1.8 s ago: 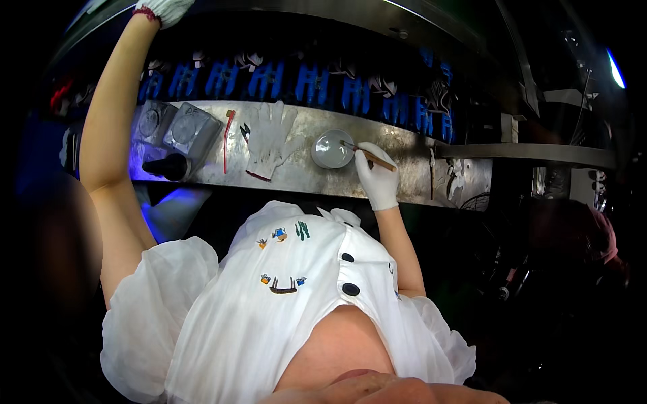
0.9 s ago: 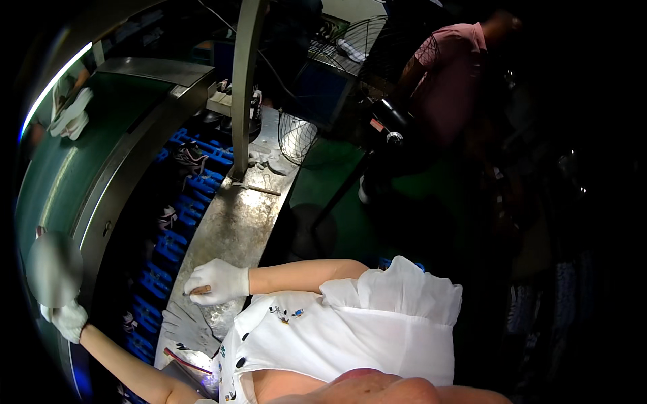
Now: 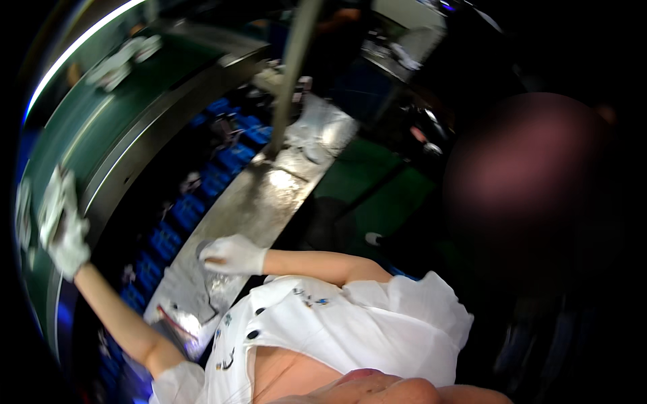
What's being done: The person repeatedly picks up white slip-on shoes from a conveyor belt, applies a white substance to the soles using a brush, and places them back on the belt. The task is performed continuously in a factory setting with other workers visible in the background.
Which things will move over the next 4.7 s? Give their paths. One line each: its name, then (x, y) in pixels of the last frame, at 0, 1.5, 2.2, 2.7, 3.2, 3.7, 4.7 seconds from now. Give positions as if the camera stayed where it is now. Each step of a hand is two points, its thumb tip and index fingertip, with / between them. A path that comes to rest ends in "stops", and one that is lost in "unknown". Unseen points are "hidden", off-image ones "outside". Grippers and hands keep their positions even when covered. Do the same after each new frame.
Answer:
wooden-handled brush: (213, 260) (213, 261) (178, 211) (154, 179) (168, 196) (212, 202) (219, 224)
white shoe sole with pink stripe: (57, 205) (60, 221) (136, 267) (153, 267) (147, 267) hidden hidden
left hand: (45, 214)/(58, 178) (49, 251)/(68, 199) (161, 284)/(157, 244) (178, 296)/(175, 251) (168, 285)/(173, 246) unknown
right hand: (207, 267)/(204, 259) (205, 267)/(198, 260) (171, 212)/(161, 203) (145, 188)/(136, 185) (158, 208)/(150, 202) (209, 199)/(204, 197) (208, 229)/(206, 227)

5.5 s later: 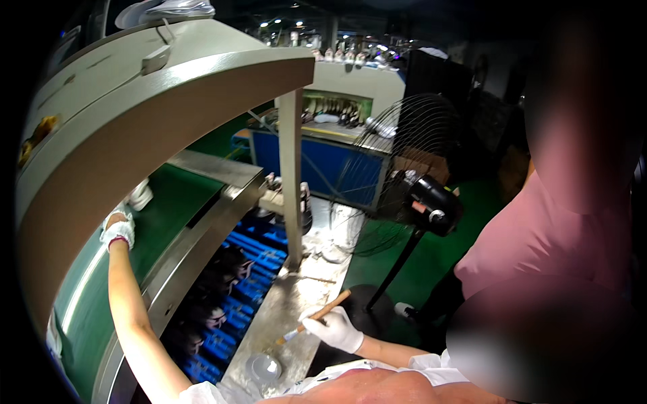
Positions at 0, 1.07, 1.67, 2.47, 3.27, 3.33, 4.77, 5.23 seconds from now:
wooden-handled brush: (316, 316) (281, 327) (309, 316) (285, 331) (281, 308) (278, 317) (278, 336) (234, 364)
white shoe sole with pink stripe: (118, 215) (88, 299) (114, 295) (120, 313) (194, 377) (196, 378) (186, 392) (183, 395)
left hand: (117, 217)/(109, 214) (109, 321)/(99, 299) (104, 286)/(98, 273) (107, 285)/(98, 278) (232, 392)/(205, 362) (234, 392)/(205, 359) outside/(203, 360) (190, 399)/(200, 367)
right hand: (304, 322)/(302, 319) (274, 336)/(269, 332) (301, 327)/(297, 324) (277, 339)/(275, 336) (279, 307)/(270, 304) (274, 318)/(263, 312) (277, 341)/(265, 327) (256, 378)/(229, 355)

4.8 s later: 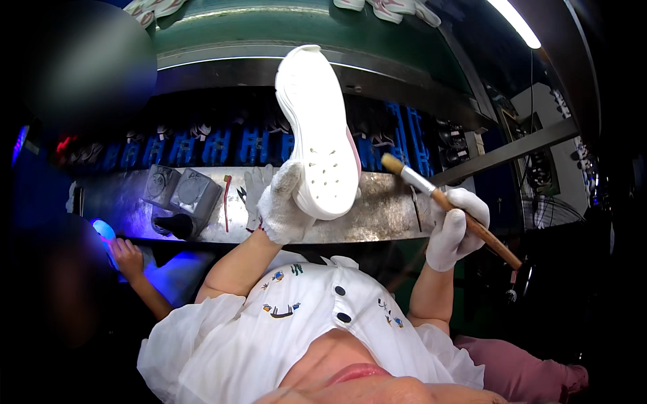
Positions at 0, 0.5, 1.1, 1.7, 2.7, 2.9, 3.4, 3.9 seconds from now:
wooden-handled brush: (451, 208) (386, 175) (403, 193) (355, 197) (389, 206) (400, 206) (407, 201) (433, 175)
white shoe sole with pink stripe: (318, 132) (316, 131) (153, 35) hidden (118, 45) stops
white shoe sole with pink stripe: (350, 3) (350, 3) (350, 3) hidden (294, 17) (276, 21) (269, 26) (340, 151)
left hand: (287, 158)/(331, 140) (278, 143)/(322, 139) (146, 15)/(150, 20) (318, 10)/(316, 8) (330, 33)/(322, 36) (292, 31)/(284, 25) (231, 27)/(280, 7) (327, 177)/(339, 147)
right hand: (448, 210)/(449, 192) (384, 204)/(392, 166) (402, 199)/(406, 181) (346, 195)/(352, 177) (386, 211)/(386, 192) (400, 211)/(397, 192) (407, 199)/(408, 186) (428, 173)/(426, 160)

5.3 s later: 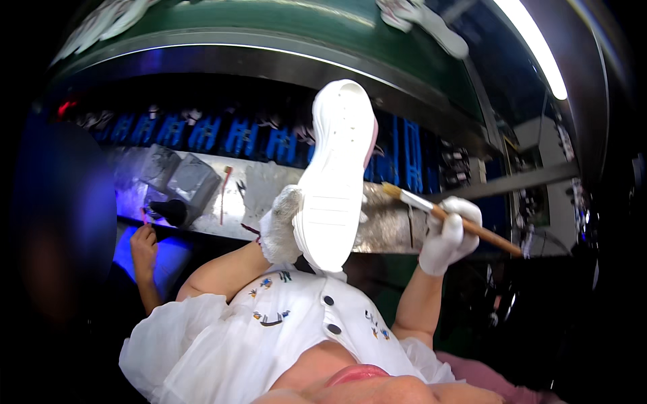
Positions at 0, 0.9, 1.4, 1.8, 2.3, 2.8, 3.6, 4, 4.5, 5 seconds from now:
wooden-handled brush: (451, 218) (409, 228) (405, 235) (389, 218) (343, 212) (352, 221) (419, 202) (420, 187) (441, 152) (418, 176)
white shoe sole with pink stripe: (337, 174) (347, 18) hidden hidden hidden hidden hidden hidden hidden hidden
white shoe sole with pink stripe: (399, 12) (399, 12) (384, 7) (311, 4) (305, 10) (299, 16) (320, 129) (334, 166) (336, 180) (325, 176)
left hand: (289, 187)/(348, 178) (386, 23)/outside (379, 15)/outside (355, 26)/(342, 7) (319, 39)/(318, 25) (278, 23)/(311, 7) (308, 160)/(328, 139) (333, 226)/(337, 188) (331, 249)/(337, 202) (307, 209)/(334, 188)
right hand: (449, 212)/(446, 201) (403, 224)/(401, 216) (403, 230)/(400, 225) (383, 213)/(380, 209) (336, 211)/(337, 205) (339, 214)/(343, 208) (415, 198)/(412, 191) (415, 178)/(413, 166) (427, 142)/(427, 134) (403, 167)/(404, 158)

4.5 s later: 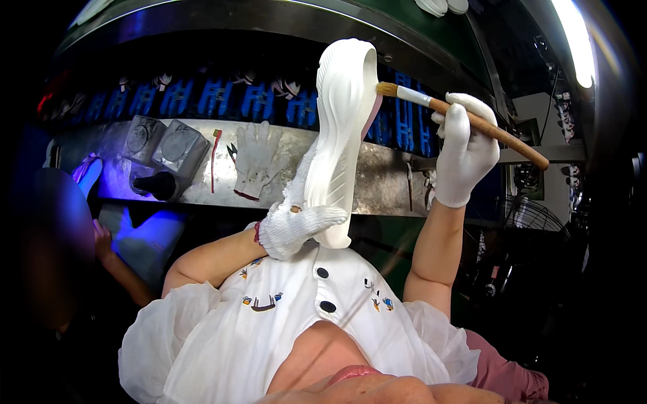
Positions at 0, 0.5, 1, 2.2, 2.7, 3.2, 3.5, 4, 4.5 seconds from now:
wooden-handled brush: (463, 118) (437, 142) (444, 168) (416, 184) (409, 185) (401, 180) (399, 179) (410, 176) (440, 143)
white shoe sole with pink stripe: (342, 141) (330, 137) (266, 100) hidden hidden hidden hidden hidden hidden
white shoe sole with pink stripe: outside outside outside outside outside outside outside outside (319, 111)
left hand: (338, 219)/(341, 165) (312, 175)/(339, 149) (200, 108)/(292, 98) outside outside outside outside outside (329, 163)/(328, 112)
right hand: (449, 105)/(449, 96) (421, 130)/(423, 121) (455, 168)/(447, 154) (419, 182)/(414, 177) (411, 182)/(405, 176) (404, 174)/(397, 170) (405, 175)/(397, 169) (418, 171)/(411, 166) (440, 139)/(434, 126)

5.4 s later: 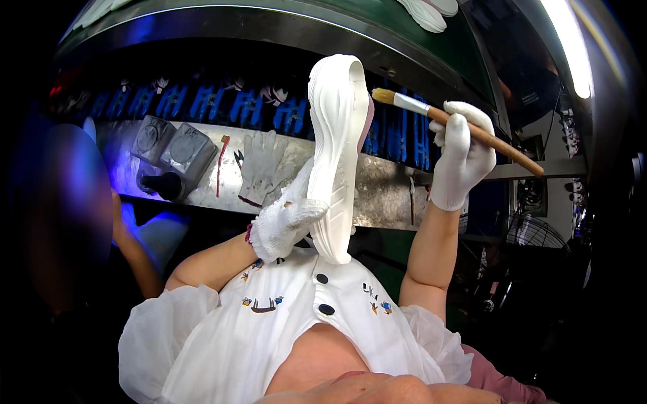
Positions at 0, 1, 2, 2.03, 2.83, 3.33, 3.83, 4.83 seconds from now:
wooden-handled brush: (458, 125) (431, 185) (402, 191) (402, 193) (402, 190) (400, 202) (462, 206) (446, 212)
white shoe sole with pink stripe: (338, 158) (225, 30) hidden hidden hidden hidden outside outside
white shoe sole with pink stripe: (424, 14) (424, 14) outside outside outside outside (390, 100) (366, 114)
left hand: (319, 206)/(334, 161) (161, 45)/(267, 33) (412, 15)/outside (411, 15)/outside outside outside (361, 154)/(369, 126) (355, 169)/(361, 142)
right hand: (448, 114)/(447, 105) (433, 182)/(429, 173) (400, 189)/(398, 184) (395, 185)/(392, 180) (389, 184)/(383, 184) (390, 194)/(388, 187) (463, 203)/(462, 191) (418, 190)/(428, 183)

